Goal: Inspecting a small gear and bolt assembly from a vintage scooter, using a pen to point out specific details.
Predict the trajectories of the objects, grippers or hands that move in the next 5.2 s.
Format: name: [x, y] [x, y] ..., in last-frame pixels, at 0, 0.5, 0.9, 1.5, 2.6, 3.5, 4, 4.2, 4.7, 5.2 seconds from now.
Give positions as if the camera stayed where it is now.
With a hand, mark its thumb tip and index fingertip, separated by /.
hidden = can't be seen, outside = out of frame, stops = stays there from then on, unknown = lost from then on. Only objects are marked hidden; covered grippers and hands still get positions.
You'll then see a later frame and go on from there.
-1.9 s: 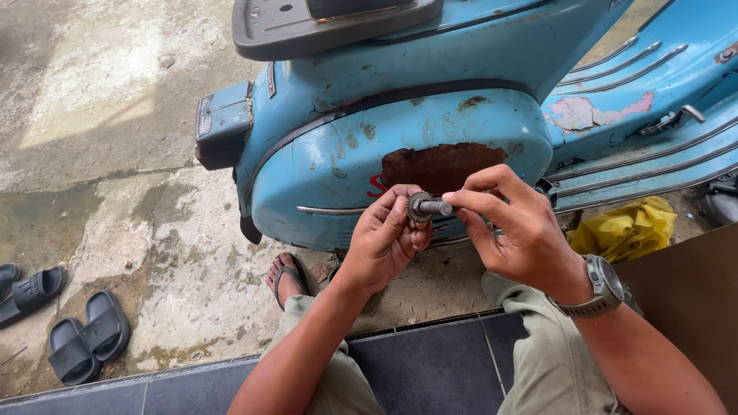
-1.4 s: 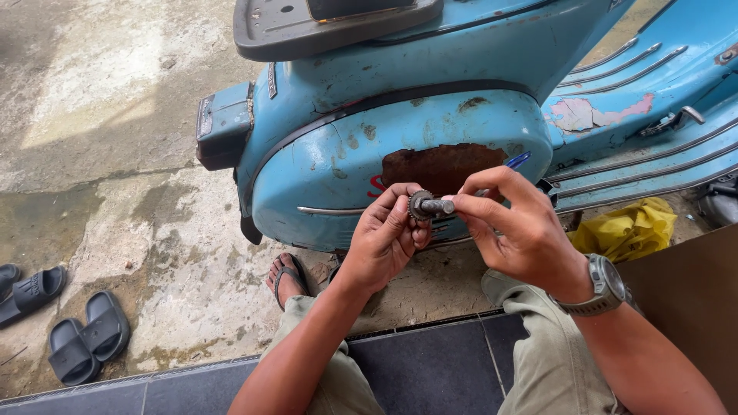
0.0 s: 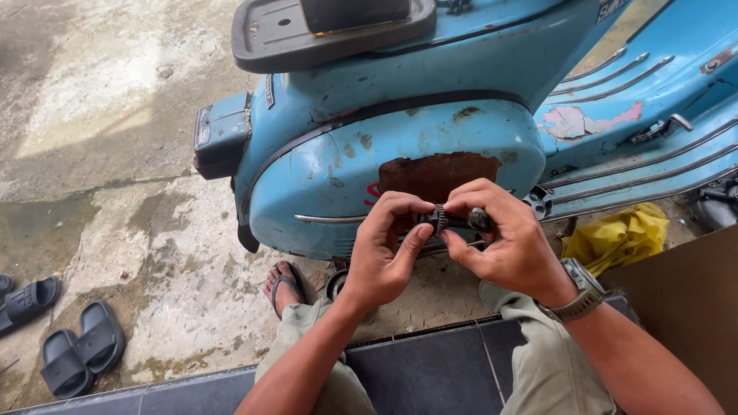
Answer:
metal gear with threaded shaft: [445, 220] [451, 226] [453, 229] [452, 220] [441, 214] [437, 239] [441, 236] [439, 233] [437, 236] [434, 237]
blue-handled toothbrush: [482, 224] [490, 238] [489, 247] [494, 242] [505, 229] [464, 212] [463, 211] [462, 209] [478, 193] [465, 201]
left hand: [425, 221]/[430, 203] [430, 222]/[436, 212] [434, 223]/[439, 214] [434, 224]/[437, 199] [416, 219]/[426, 200] [414, 229]/[425, 211] [414, 227]/[427, 210] [413, 222]/[427, 207] [411, 217]/[432, 215] [412, 206]/[433, 223]
right hand: [439, 230]/[446, 209] [441, 234]/[447, 218] [442, 236]/[446, 221] [445, 229]/[449, 214] [461, 237]/[468, 186] [467, 209]/[445, 185] [472, 212]/[448, 189] [466, 208]/[452, 194] [483, 189]/[475, 183] [467, 206]/[457, 207]

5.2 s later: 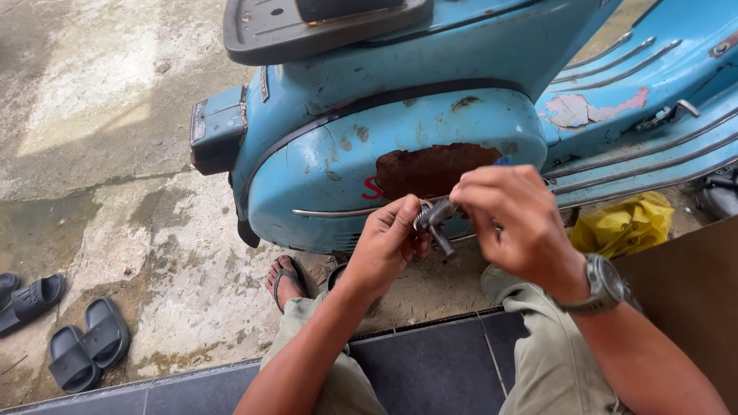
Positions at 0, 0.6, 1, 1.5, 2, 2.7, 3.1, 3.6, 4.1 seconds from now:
metal gear with threaded shaft: [432, 231] [424, 238] [427, 236] [427, 224] [430, 199] [438, 194] [426, 185] [437, 198] [440, 198]
blue-handled toothbrush: [464, 194] [470, 187] [474, 184] [462, 191] [481, 184] [459, 205] [465, 190] [467, 200] [478, 182]
left hand: [410, 199]/[431, 217] [411, 194]/[421, 231] [413, 194]/[420, 238] [400, 196]/[428, 203] [397, 202]/[416, 189] [418, 210]/[419, 182] [415, 209]/[415, 184] [432, 223]/[429, 194] [430, 223]/[434, 193]
right hand: [466, 199]/[455, 200] [472, 192]/[460, 197] [484, 175]/[471, 175] [466, 193]/[459, 188] [481, 182]/[480, 177] [465, 202]/[457, 196] [469, 193]/[462, 187] [469, 200]/[461, 193] [479, 187]/[472, 185]

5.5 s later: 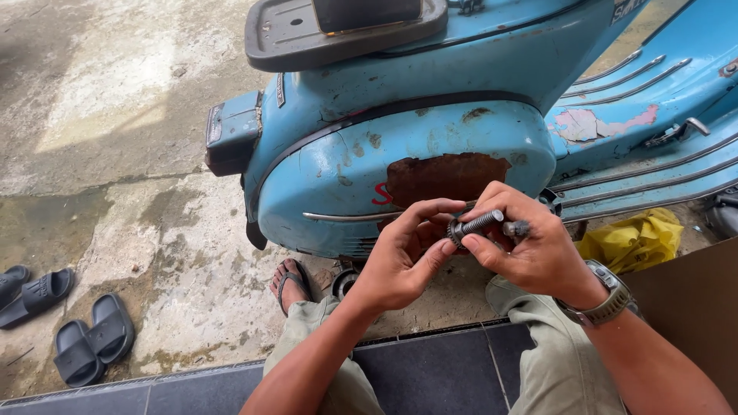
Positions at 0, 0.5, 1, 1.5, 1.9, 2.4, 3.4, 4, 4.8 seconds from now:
metal gear with threaded shaft: [470, 227] [467, 226] [456, 214] [453, 214] stops
blue-handled toothbrush: [505, 224] [507, 225] [510, 208] [495, 205] [486, 200] [483, 210] [489, 193] stops
left hand: [451, 241]/[460, 200] [456, 242]/[465, 200] [448, 237]/[450, 194] [448, 242]/[450, 211] [450, 241]/[450, 212] [453, 245]/[448, 208] [445, 242]/[444, 201] stops
right hand: [463, 236]/[463, 223] [458, 234]/[467, 232] [471, 222]/[467, 193] [486, 203]/[471, 168] [492, 202]/[475, 177] [492, 209]/[473, 188] [491, 200]/[488, 192] [490, 204]/[487, 195] [488, 208]/[482, 200]

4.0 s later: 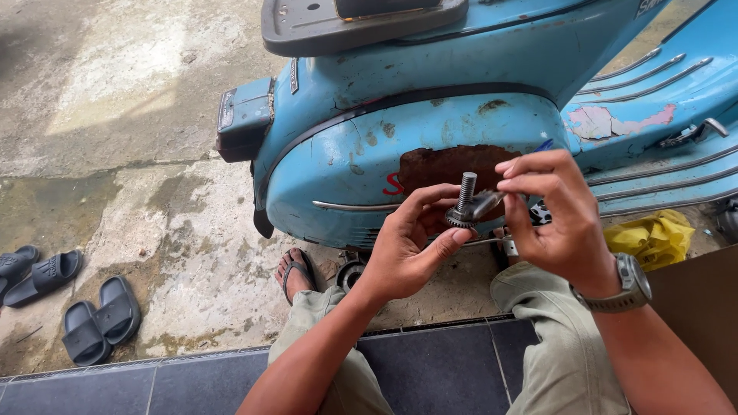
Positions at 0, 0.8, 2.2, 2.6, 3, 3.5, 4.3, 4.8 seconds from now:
blue-handled toothbrush: [507, 186] [503, 188] [504, 185] [500, 188] [495, 194] [496, 189] [493, 203] [514, 218]
left hand: [465, 235]/[461, 191] [466, 234]/[462, 192] [457, 230]/[460, 191] [450, 223]/[458, 187] [450, 221]/[459, 181] [459, 228]/[458, 181] [463, 228]/[458, 197] [459, 230]/[457, 176]
right hand: [506, 195]/[504, 186] [504, 199]/[498, 190] [502, 194]/[500, 184] [499, 198]/[495, 186] [495, 200]/[490, 189] [500, 192]/[496, 180] [486, 208]/[476, 191] [475, 218]/[468, 204]

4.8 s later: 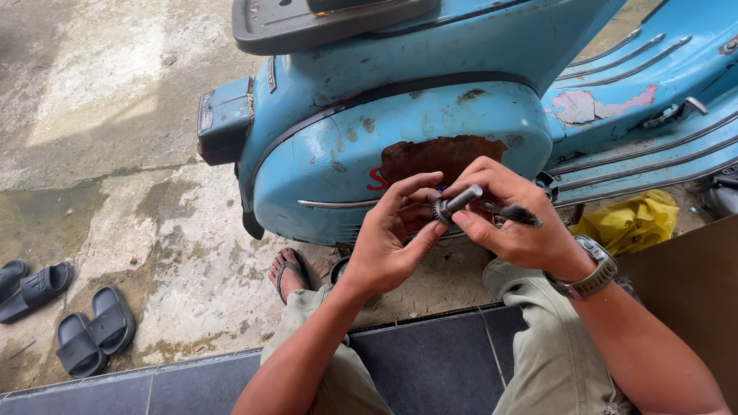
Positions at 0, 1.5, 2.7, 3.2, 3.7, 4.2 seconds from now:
metal gear with threaded shaft: [454, 204] [456, 206] [463, 205] [442, 191] [437, 187] [442, 195]
blue-handled toothbrush: [494, 207] [492, 211] [495, 220] [496, 193] [474, 182] [471, 188]
left hand: [441, 222]/[436, 169] [446, 226]/[446, 175] [447, 235]/[456, 190] [440, 219]/[438, 181] [436, 213]/[430, 178] [439, 222]/[435, 187]
right hand: [455, 210]/[448, 196] [451, 216]/[448, 199] [454, 220]/[458, 208] [487, 206]/[487, 162] [473, 187]/[469, 175] [467, 187]/[458, 179]

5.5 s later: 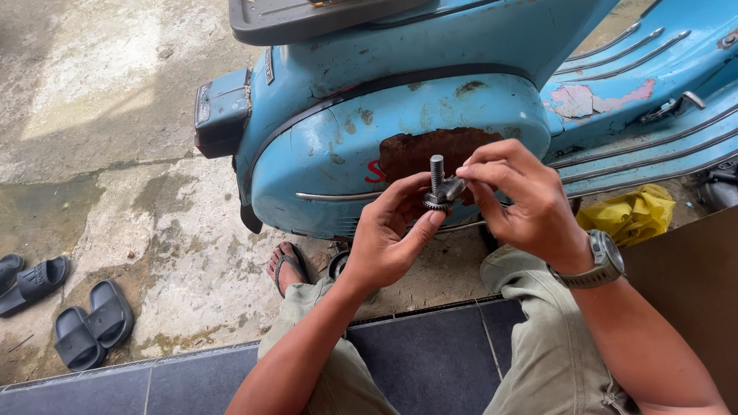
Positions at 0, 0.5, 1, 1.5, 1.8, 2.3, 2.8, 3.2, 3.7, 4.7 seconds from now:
metal gear with threaded shaft: [437, 187] [438, 187] [437, 189] [439, 186] [431, 182] [434, 178] [434, 175] [435, 180] [455, 195] [457, 196]
blue-handled toothbrush: [467, 181] [466, 179] [473, 172] [466, 179] [466, 178] [485, 171] [474, 172] [489, 172] [487, 195] [482, 189]
left hand: [439, 213]/[434, 171] [436, 211]/[435, 164] [439, 214]/[432, 167] [433, 210]/[436, 165] [432, 211]/[429, 164] [429, 203]/[428, 157] [427, 202]/[429, 164] [430, 203]/[432, 163] [429, 208]/[433, 167] [439, 213]/[437, 183]
right hand: [467, 179]/[457, 174] [471, 176]/[459, 172] [477, 166]/[466, 164] [470, 177]/[459, 172] [473, 177]/[462, 169] [485, 169]/[470, 156] [480, 176]/[459, 153] [483, 178]/[465, 155] [453, 205]/[447, 186] [451, 203]/[453, 186]

